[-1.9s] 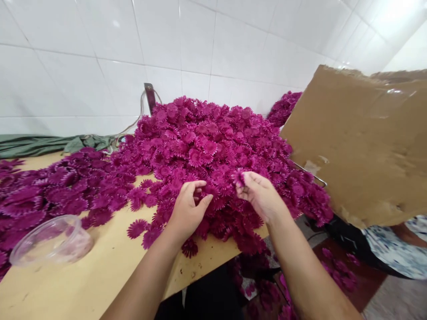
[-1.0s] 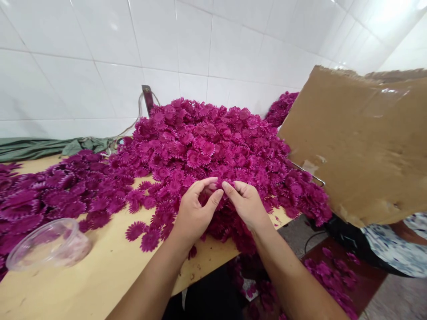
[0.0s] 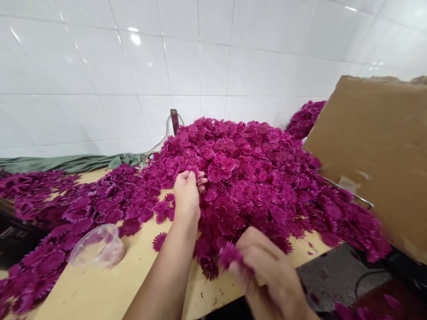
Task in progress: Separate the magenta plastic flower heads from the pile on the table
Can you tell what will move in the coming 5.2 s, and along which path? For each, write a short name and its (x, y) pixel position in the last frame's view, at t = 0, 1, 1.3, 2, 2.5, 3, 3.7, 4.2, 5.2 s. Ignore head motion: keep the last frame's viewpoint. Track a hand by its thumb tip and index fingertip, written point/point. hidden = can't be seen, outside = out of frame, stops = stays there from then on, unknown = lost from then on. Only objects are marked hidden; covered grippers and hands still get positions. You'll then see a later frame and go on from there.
magenta plastic flower head: (230, 255) (220, 203) (223, 203) (247, 201) (226, 203) (231, 204) (258, 205) (251, 203) hidden
left hand: (204, 173)/(202, 175) (231, 203)/(220, 200) (229, 197)/(222, 197) (229, 207)/(220, 195) (231, 206)/(225, 202) (229, 205)/(224, 206) (221, 194)/(216, 188) (249, 201)/(246, 203) (130, 183)/(130, 186)
right hand: (239, 237)/(241, 255) (221, 207)/(224, 210) (226, 203)/(228, 209) (236, 205)/(237, 201) (230, 206)/(233, 211) (238, 205)/(236, 207) (257, 203)/(255, 197) (253, 201)/(256, 204) (274, 212)/(271, 205)

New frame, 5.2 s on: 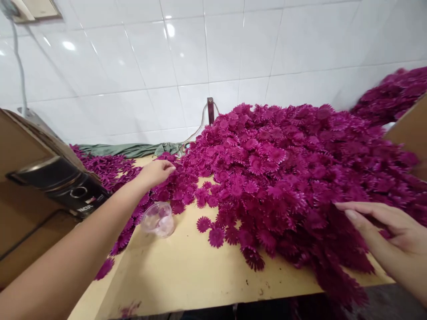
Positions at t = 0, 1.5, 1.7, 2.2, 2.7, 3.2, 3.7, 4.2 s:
magenta plastic flower head: hidden (221, 194) (232, 191) (278, 192) (281, 202) (243, 213) hidden hidden
left hand: (176, 168)/(175, 171) (204, 196)/(212, 203) (211, 195)/(224, 200) (281, 202)/(276, 196) (278, 202)/(277, 204) (239, 206)/(244, 194) (258, 204)/(283, 196) (340, 193)/(348, 178)
right hand: (346, 217)/(337, 208) (214, 185)/(213, 188) (230, 195)/(229, 183) (279, 193)/(279, 188) (283, 205)/(288, 213) (237, 218)/(233, 213) (270, 193)/(256, 183) (401, 178)/(320, 159)

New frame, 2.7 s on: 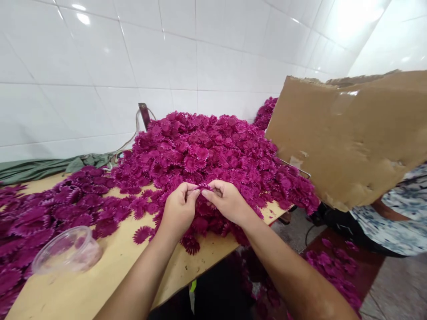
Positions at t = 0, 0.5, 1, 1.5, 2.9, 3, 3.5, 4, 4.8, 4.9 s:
magenta plastic flower head: (201, 189) (168, 207) hidden hidden hidden hidden hidden hidden hidden hidden
left hand: (199, 190)/(200, 192) (164, 201)/(170, 191) (182, 196)/(201, 184) (221, 172)/(234, 163) (232, 161)/(243, 159) (228, 156)/(242, 156) (230, 173)/(236, 166) (196, 170)/(217, 166) (197, 172)/(202, 162) (195, 171)/(202, 161)
right hand: (201, 191)/(207, 197) (162, 213)/(161, 210) (183, 183)/(181, 179) (240, 157)/(223, 153) (255, 163)/(243, 143) (247, 165)/(240, 143) (246, 166)/(231, 152) (211, 183)/(201, 162) (206, 184)/(201, 170) (206, 191)/(204, 177)

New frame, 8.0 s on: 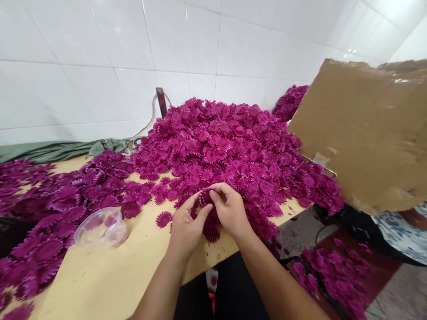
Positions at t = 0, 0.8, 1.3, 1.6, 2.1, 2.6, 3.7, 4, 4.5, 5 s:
magenta plastic flower head: (206, 198) (156, 240) (156, 234) (156, 230) stops
stacked magenta flower heads: hidden (225, 192) (235, 187) (244, 189) (243, 185) (240, 186) (238, 189) (237, 180) (241, 185) (240, 187)
left hand: (211, 204)/(207, 191) (159, 232)/(156, 240) (184, 225)/(183, 213) (249, 197)/(239, 185) (251, 189)/(244, 185) (250, 184)/(239, 184) (245, 189)/(247, 191) (239, 181)/(240, 185) (246, 185)/(245, 185) (242, 188)/(243, 189)
right hand: (211, 191)/(206, 191) (219, 185)/(223, 191) (231, 184)/(231, 183) (239, 188)/(238, 188) (249, 177)/(242, 180) (258, 164)/(256, 155) (242, 177)/(239, 185) (239, 176)/(238, 179) (245, 175)/(243, 184) (245, 175)/(241, 182)

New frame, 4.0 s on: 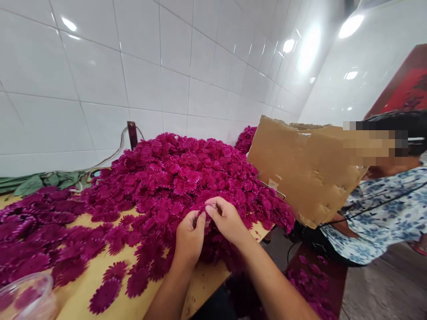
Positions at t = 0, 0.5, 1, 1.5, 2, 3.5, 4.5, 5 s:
stacked magenta flower heads: (206, 212) (209, 216) (208, 218) (195, 218) (202, 222) (202, 222) (210, 225) (204, 226)
left hand: (207, 212)/(209, 216) (213, 216)/(213, 216) (210, 220)/(212, 220) (201, 216)/(196, 216) (207, 221)/(205, 221) (205, 223)/(203, 228) (210, 226)/(210, 220) (191, 212)/(192, 215)
right hand: (207, 207)/(206, 210) (213, 205)/(211, 214) (213, 205)/(210, 213) (235, 190)/(232, 188) (204, 215)/(207, 224) (207, 221)/(207, 212) (215, 215)/(214, 231) (206, 230)/(212, 242)

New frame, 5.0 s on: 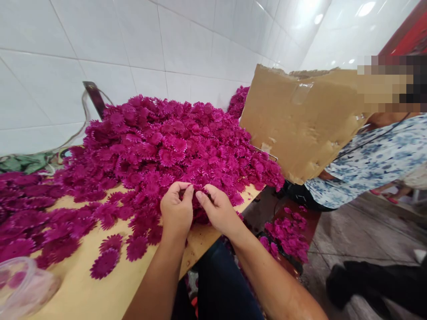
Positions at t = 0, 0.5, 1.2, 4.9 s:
stacked magenta flower heads: (195, 195) (213, 193) (202, 188) hidden
left hand: (180, 183)/(181, 185) (168, 186)/(173, 177) outside outside/(86, 296)
right hand: (197, 198)/(205, 208) (214, 187)/(215, 192) (194, 189)/(203, 192) (174, 223)/(178, 225)

